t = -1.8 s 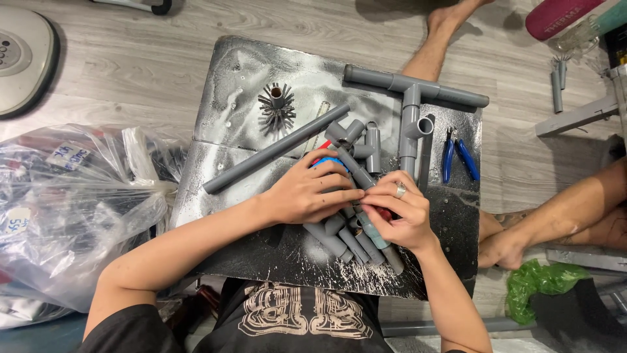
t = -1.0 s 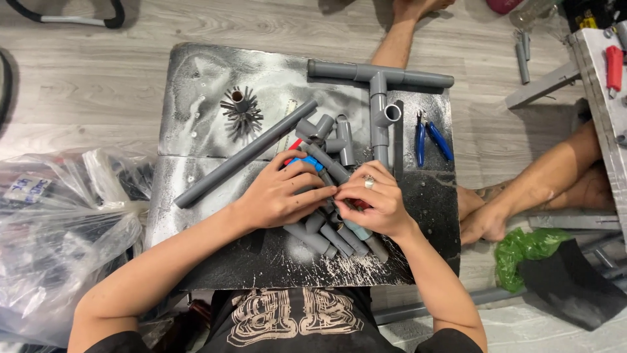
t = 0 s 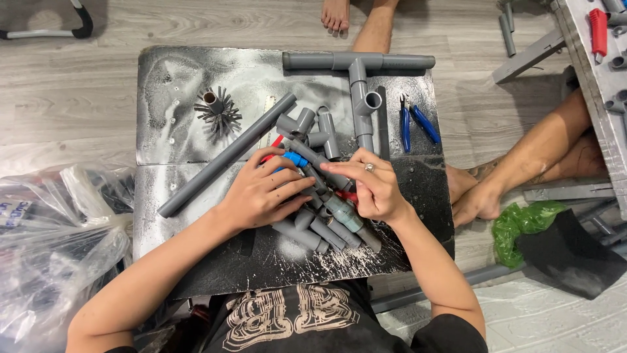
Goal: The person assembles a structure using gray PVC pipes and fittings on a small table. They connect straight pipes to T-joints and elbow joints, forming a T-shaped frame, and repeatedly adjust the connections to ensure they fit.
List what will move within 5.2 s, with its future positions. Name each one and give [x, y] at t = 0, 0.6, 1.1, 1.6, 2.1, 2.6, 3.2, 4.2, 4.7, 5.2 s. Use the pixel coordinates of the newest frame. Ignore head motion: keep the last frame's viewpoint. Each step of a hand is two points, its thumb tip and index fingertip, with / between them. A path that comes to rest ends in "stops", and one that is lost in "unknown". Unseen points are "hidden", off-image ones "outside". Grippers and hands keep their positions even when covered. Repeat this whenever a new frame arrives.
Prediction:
short gray pipe with a worn band: hidden hidden hidden hidden hidden hidden hidden [223, 191] [268, 160] [212, 100]
small gray PVC ring: hidden hidden hidden [325, 174] [351, 159] stops
left hand: [311, 189]/[313, 181] [309, 188]/[312, 178] [306, 184]/[309, 176] [306, 182]/[308, 177] [265, 153]/[276, 150] [272, 158]/[272, 152] [265, 157]/[273, 150] [305, 198]/[307, 195] [273, 167]/[282, 150] [206, 120]/[187, 96]
right hand: [357, 173]/[327, 170] [319, 190]/[322, 182] [320, 189]/[310, 178] [324, 178]/[328, 179] [347, 159]/[352, 160] [353, 151]/[349, 155] [349, 156]/[344, 159] [368, 143]/[377, 130] [366, 149]/[380, 125] [368, 163]/[375, 129]

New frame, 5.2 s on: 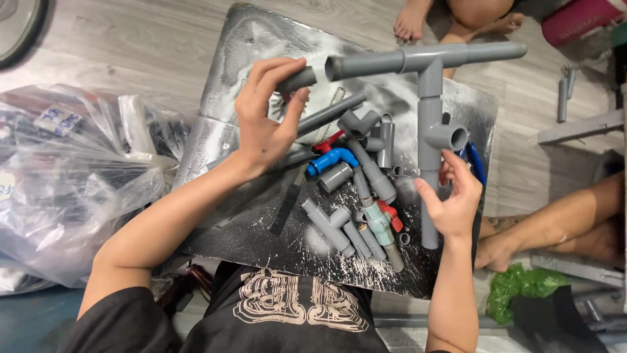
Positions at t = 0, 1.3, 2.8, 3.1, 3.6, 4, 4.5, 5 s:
large T-shaped gray PVC pipe assembly: [430, 100] [396, 118] [397, 123] [397, 125] [396, 128] [395, 130] [395, 129] [461, 99]
short gray pipe with a worn band: [312, 74] [281, 108] [287, 126] [289, 135] [287, 147] [286, 147] [287, 145] [298, 161]
left hand: [306, 90]/[304, 63] [312, 101]/[311, 84] [323, 115]/[332, 92] [328, 149]/[342, 137] [325, 159]/[333, 149] [320, 141]/[322, 158] [323, 139]/[330, 153] [320, 118]/[328, 88]
right hand: [420, 183]/[439, 153] [399, 194]/[413, 167] [404, 192]/[419, 168] [409, 195]/[422, 170] [411, 201]/[424, 173] [410, 202]/[421, 174] [410, 200]/[422, 173] [439, 174]/[458, 149]

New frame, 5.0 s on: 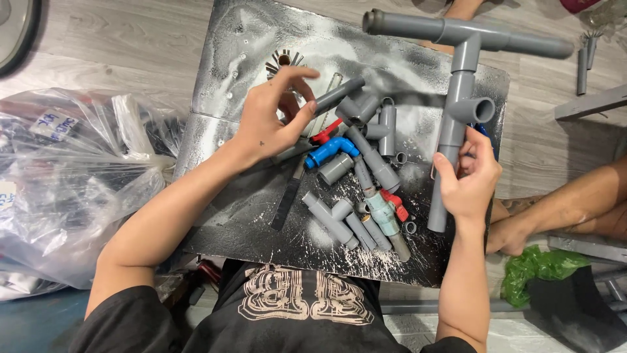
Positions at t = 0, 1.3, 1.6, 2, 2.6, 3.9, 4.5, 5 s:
large T-shaped gray PVC pipe assembly: [462, 76] [428, 97] stops
left hand: [310, 107]/[315, 75] [312, 113]/[319, 112] [312, 114]/[319, 112] [313, 115]/[319, 113] [312, 115]/[320, 111] [316, 129]/[316, 127] stops
right hand: [442, 157]/[462, 130] [413, 162]/[435, 144] [412, 162]/[435, 143] [412, 162]/[436, 144] [410, 157]/[438, 145] [415, 163]/[434, 145] stops

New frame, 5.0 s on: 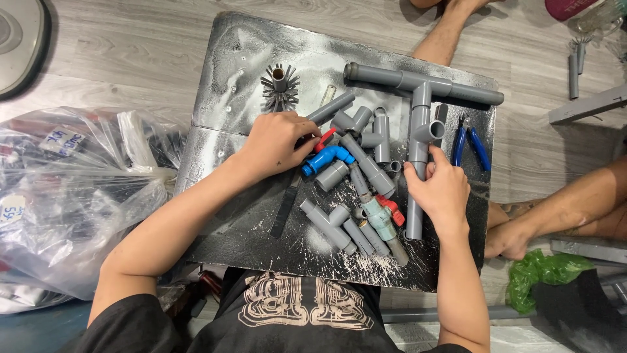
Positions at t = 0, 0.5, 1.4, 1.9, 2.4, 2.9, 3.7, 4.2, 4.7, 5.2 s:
left hand: [313, 138]/[312, 136] [315, 138]/[313, 136] [325, 154]/[333, 131] [325, 155]/[337, 128] [321, 154]/[336, 127] [321, 155]/[337, 129] [325, 157]/[342, 127] [325, 154]/[334, 127] [313, 142]/[316, 137] [310, 141]/[320, 138]

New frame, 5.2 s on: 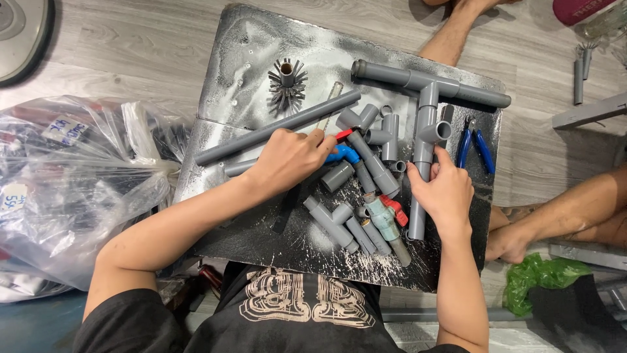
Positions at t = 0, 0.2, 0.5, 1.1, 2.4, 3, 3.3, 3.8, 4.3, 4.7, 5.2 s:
large T-shaped gray PVC pipe assembly: [427, 109] [427, 109] [428, 110] [429, 109] [428, 109] [428, 110] [427, 110] [430, 108] [431, 108] [471, 92] [482, 98]
short gray pipe with a worn band: [257, 164] [259, 166] [289, 160] [296, 144] [299, 139] stops
small gray PVC tee with pipe stubs: [334, 224] [334, 224] [334, 224] [334, 224] [334, 224] [334, 224] [336, 224] [337, 220] [345, 190] [333, 115] [325, 124]
left hand: [317, 138]/[327, 135] [321, 141]/[330, 135] [324, 148]/[333, 137] [303, 135]/[327, 93] [312, 147]/[321, 131] [352, 201]/[354, 196] [339, 237]/[347, 209] [330, 226]/[356, 205] [348, 199]/[356, 179] [338, 132]/[332, 106] [333, 135]/[341, 105]
right hand: [413, 169]/[434, 153] [414, 169]/[434, 152] [414, 169]/[435, 152] [414, 170]/[435, 152] [414, 169]/[436, 152] [414, 169]/[435, 152] [413, 170]/[435, 152] [414, 169]/[437, 151] [416, 168]/[437, 151] [441, 156]/[464, 134] [471, 161]/[490, 140]

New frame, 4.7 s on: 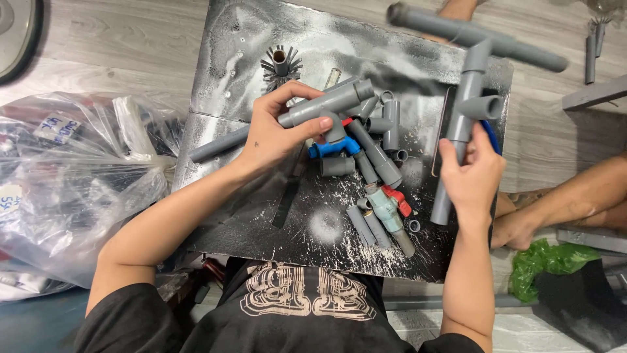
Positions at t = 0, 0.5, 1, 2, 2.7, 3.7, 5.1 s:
large T-shaped gray PVC pipe assembly: [472, 76] [484, 81] [484, 86] [485, 85] [484, 87] [444, 102] [425, 107]
small gray PVC tee with pipe stubs: [327, 106] [319, 116] [319, 118] [317, 117] [317, 120] [331, 135] [322, 136]
left hand: [332, 123]/[326, 97] [328, 127]/[335, 95] [327, 128]/[335, 99] [328, 129]/[334, 99] [327, 129]/[334, 99] [335, 149]/[356, 108] [315, 156]/[329, 158]
right hand: [442, 145]/[466, 121] [473, 149]/[493, 126] [474, 147]/[490, 132] [473, 145]/[490, 135] [473, 147]/[488, 138] [453, 157]/[465, 146] [438, 155]/[450, 149]

